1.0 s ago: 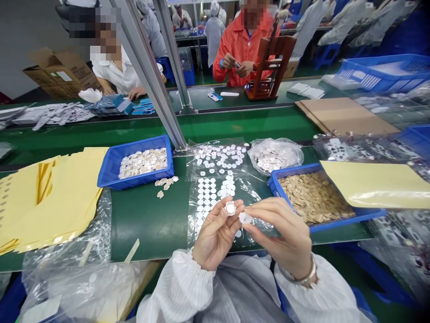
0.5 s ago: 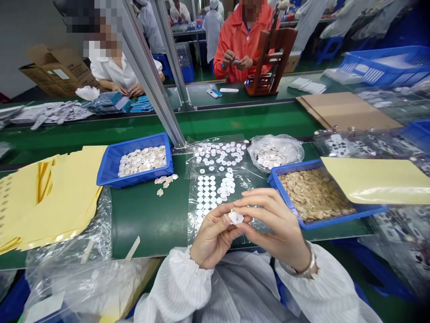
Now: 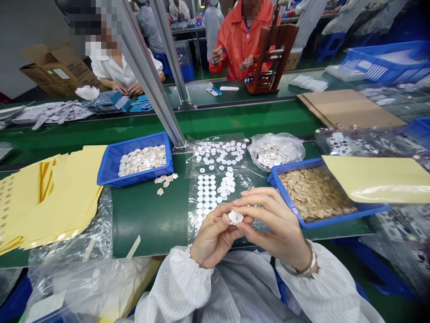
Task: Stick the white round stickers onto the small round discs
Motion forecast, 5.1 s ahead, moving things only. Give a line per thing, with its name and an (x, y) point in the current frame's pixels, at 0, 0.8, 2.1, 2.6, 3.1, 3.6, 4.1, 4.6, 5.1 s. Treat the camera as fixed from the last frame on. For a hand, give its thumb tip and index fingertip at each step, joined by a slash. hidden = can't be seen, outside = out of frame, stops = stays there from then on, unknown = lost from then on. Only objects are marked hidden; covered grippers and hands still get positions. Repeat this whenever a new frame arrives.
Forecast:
small round disc with metal rim: (234, 217) (235, 219) (242, 207) hidden hidden hidden hidden hidden hidden
white round sticker: (236, 217) (236, 219) (242, 207) hidden hidden hidden hidden hidden hidden
small round disc with metal rim: hidden hidden hidden hidden hidden (157, 194) (191, 204) (214, 197) (222, 206)
left hand: (231, 214)/(241, 204) (233, 216)/(241, 206) (248, 207)/(248, 195) unknown
right hand: (240, 218)/(235, 213) (241, 219)/(234, 216) (237, 212)/(239, 200) (260, 161)/(268, 146) (241, 200)/(241, 206) (243, 206)/(247, 209) (230, 207)/(229, 203) (228, 199)/(228, 202) (226, 204)/(230, 203)

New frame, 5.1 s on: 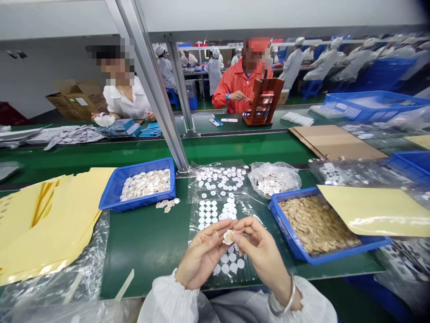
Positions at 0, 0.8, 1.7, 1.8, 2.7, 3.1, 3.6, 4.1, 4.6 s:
small round disc with metal rim: (228, 237) (228, 239) (232, 243) (232, 244) (239, 245) (215, 234) (226, 248) (233, 232) (228, 225)
white round sticker: hidden hidden hidden hidden hidden hidden (242, 262) (232, 266) (229, 263)
left hand: (223, 234)/(230, 223) (229, 241)/(230, 231) (232, 247)/(234, 235) (234, 248)/(236, 236) (241, 249)/(242, 237) (213, 237)/(215, 228) (225, 249)/(227, 242) (228, 232)/(231, 227) (224, 225)/(226, 219)
right hand: (232, 234)/(236, 233) (234, 238)/(231, 240) (240, 241)/(238, 244) (241, 241)/(239, 243) (244, 245)/(245, 252) (309, 220)/(309, 220) (244, 266)/(241, 261) (239, 265)/(230, 260) (231, 267)/(229, 258)

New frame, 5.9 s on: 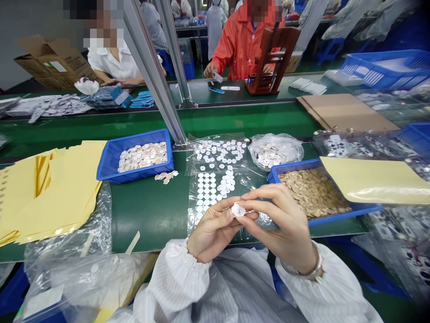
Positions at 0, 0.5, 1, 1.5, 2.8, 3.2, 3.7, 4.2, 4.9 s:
small round disc with metal rim: hidden hidden hidden hidden (164, 182) (168, 187) (220, 203) (228, 202) (229, 203)
left hand: (237, 212)/(242, 199) (236, 214)/(241, 202) (235, 210)/(247, 198) (239, 208)/(252, 200) (166, 182)/(166, 181) (173, 186)/(169, 189) (224, 203)/(220, 201) (232, 204)/(233, 203) (234, 207)/(234, 207)
right hand: (242, 214)/(240, 207) (242, 216)/(240, 210) (237, 216)/(240, 206) (239, 215)/(241, 207) (249, 206)/(247, 193) (246, 206)/(244, 196) (222, 209)/(221, 206) (233, 202)/(233, 200) (236, 205)/(235, 207)

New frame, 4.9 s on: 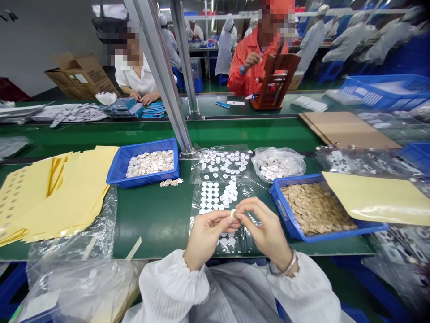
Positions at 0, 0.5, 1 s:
left hand: (237, 216)/(237, 216) (239, 219)/(240, 218) (239, 219)/(239, 207)

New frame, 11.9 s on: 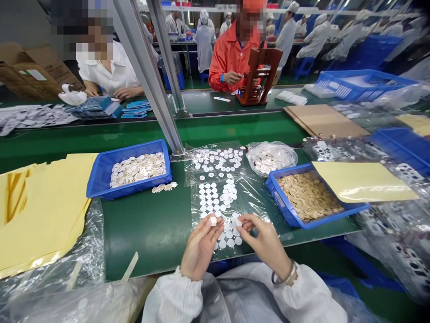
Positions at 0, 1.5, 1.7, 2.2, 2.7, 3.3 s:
white round sticker: (239, 223) (213, 218) (212, 221) (211, 226) (209, 227) (213, 220)
left hand: (210, 220)/(214, 215) (206, 220)/(213, 208) (206, 223)/(213, 209) (209, 227)/(215, 213) (207, 228)/(215, 214) (213, 220)/(217, 211)
right hand: (238, 227)/(237, 223) (213, 222)/(211, 217) (212, 225)/(210, 220) (212, 230)/(208, 224) (209, 233)/(204, 218) (214, 223)/(211, 217)

